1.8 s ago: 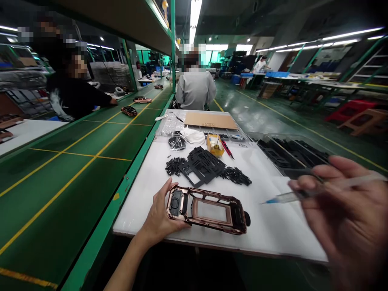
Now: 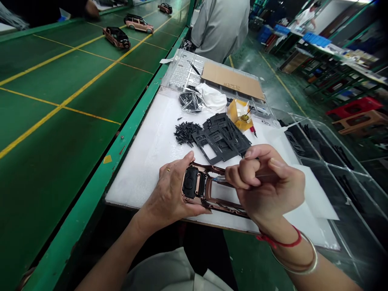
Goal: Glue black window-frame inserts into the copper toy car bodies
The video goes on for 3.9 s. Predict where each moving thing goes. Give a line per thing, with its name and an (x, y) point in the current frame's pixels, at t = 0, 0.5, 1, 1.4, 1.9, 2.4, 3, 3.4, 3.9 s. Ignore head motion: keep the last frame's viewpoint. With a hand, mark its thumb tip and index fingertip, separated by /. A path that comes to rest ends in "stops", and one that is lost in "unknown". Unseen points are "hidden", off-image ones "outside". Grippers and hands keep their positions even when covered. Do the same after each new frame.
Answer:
copper toy car body: (217, 190) (217, 189) (220, 194) (219, 193) (219, 193) (228, 199) stops
glue syringe with blue tip: (255, 177) (257, 179) (263, 195) (258, 193) (266, 201) (307, 216) (298, 215) (300, 216) (307, 205)
left hand: (208, 210)/(192, 154) (208, 209)/(193, 154) (207, 206)/(197, 158) (206, 206)/(197, 158) (205, 205)/(197, 158) (199, 201)/(198, 163) stops
right hand: (267, 159)/(253, 159) (272, 158)/(259, 160) (285, 173)/(271, 176) (274, 171)/(261, 177) (289, 176)/(275, 179) (341, 196)/(322, 193) (326, 192)/(312, 192) (334, 193)/(316, 194) (347, 187)/(329, 187)

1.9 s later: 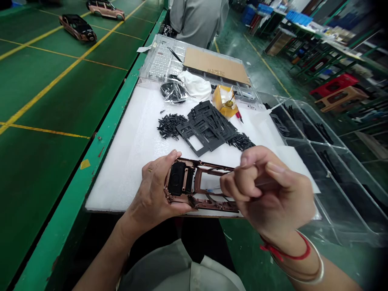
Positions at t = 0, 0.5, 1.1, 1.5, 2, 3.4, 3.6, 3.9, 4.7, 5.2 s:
copper toy car body: (202, 186) (212, 190) (211, 190) (211, 191) (212, 190) (210, 188) (205, 188) (199, 185) (202, 177) (210, 188)
glue syringe with blue tip: (252, 186) (288, 195) (280, 195) (282, 196) (289, 184) (357, 207) outside (336, 172) (321, 166) (323, 168)
left hand: (192, 199)/(175, 152) (186, 195)/(176, 157) (184, 198)/(174, 157) (185, 197)/(175, 157) (187, 197)/(174, 156) (183, 195)/(170, 152) (180, 193)/(164, 152) (178, 185)/(156, 147) (187, 189)/(160, 141) (182, 199)/(169, 150)
right hand: (268, 160)/(253, 166) (320, 174)/(301, 173) (306, 171)/(292, 173) (313, 172)/(296, 175) (324, 164)/(308, 166) outside outside outside (300, 155)/(294, 150) (252, 145)/(247, 143)

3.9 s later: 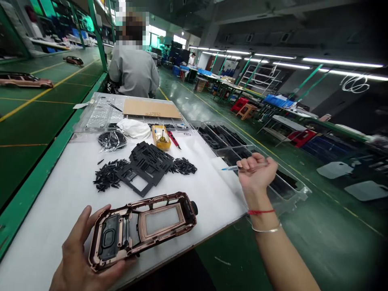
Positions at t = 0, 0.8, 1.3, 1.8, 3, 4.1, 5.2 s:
copper toy car body: (144, 229) (145, 218) (150, 229) (146, 224) (155, 215) (151, 218) (155, 221)
glue syringe with blue tip: (247, 167) (235, 166) stops
black window-frame insert: (139, 179) (139, 179) (139, 179) (139, 179) (144, 178) (154, 219) (163, 217)
left hand: (120, 240)/(85, 207) (127, 242)/(87, 199) (123, 258)/(86, 211) (126, 241)/(92, 201) (137, 253)/(100, 200) (121, 260)/(121, 224) (144, 250)/(138, 243)
right hand: (265, 158)/(255, 156) (213, 166)/(209, 164) (188, 167)/(185, 166) (196, 155)/(192, 159) (135, 174)/(132, 174) (160, 218)/(159, 219) unknown

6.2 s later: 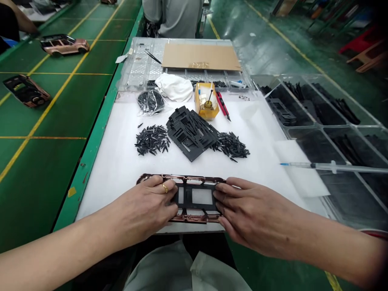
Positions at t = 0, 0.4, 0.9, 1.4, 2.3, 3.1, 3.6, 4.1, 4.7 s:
copper toy car body: (188, 199) (188, 197) (189, 195) (184, 197) (179, 196) (177, 193) (180, 196) (184, 193) (183, 193)
black window-frame insert: (197, 196) (197, 196) (197, 195) (190, 196) (185, 197) (185, 193) (194, 195) (201, 194) (198, 193)
left hand: (171, 212)/(171, 210) (173, 213)/(173, 209) (171, 212)/(173, 209) (157, 226)/(165, 181) (160, 213)/(139, 167) (164, 217)/(134, 165) (163, 214)/(131, 166) (167, 210)/(133, 162) (161, 211)/(138, 169)

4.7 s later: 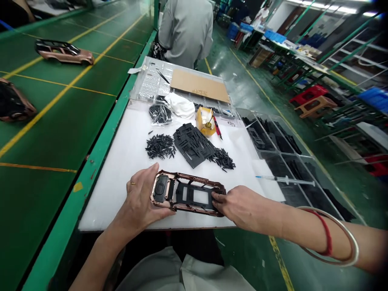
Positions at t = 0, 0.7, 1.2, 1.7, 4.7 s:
copper toy car body: (189, 193) (190, 195) (189, 195) (196, 195) (186, 202)
glue syringe with blue tip: (285, 179) (285, 179) (285, 179) (285, 179) (259, 182)
black window-frame insert: (196, 196) (198, 196) (198, 195) (202, 198) (181, 205)
left hand: (172, 207)/(160, 169) (179, 206)/(180, 202) (175, 208)/(180, 203) (179, 218)/(182, 203) (171, 199)/(194, 200)
right hand: (227, 207)/(218, 206) (225, 214)/(225, 216) (224, 210)/(224, 215) (215, 185)/(209, 181) (376, 231)/(274, 225)

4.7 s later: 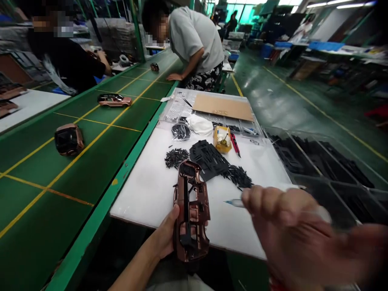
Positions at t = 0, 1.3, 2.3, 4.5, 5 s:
glue syringe with blue tip: (279, 208) (220, 187) hidden (204, 219) (202, 218)
right hand: (314, 230)/(261, 236) (222, 168)/(212, 176) unknown

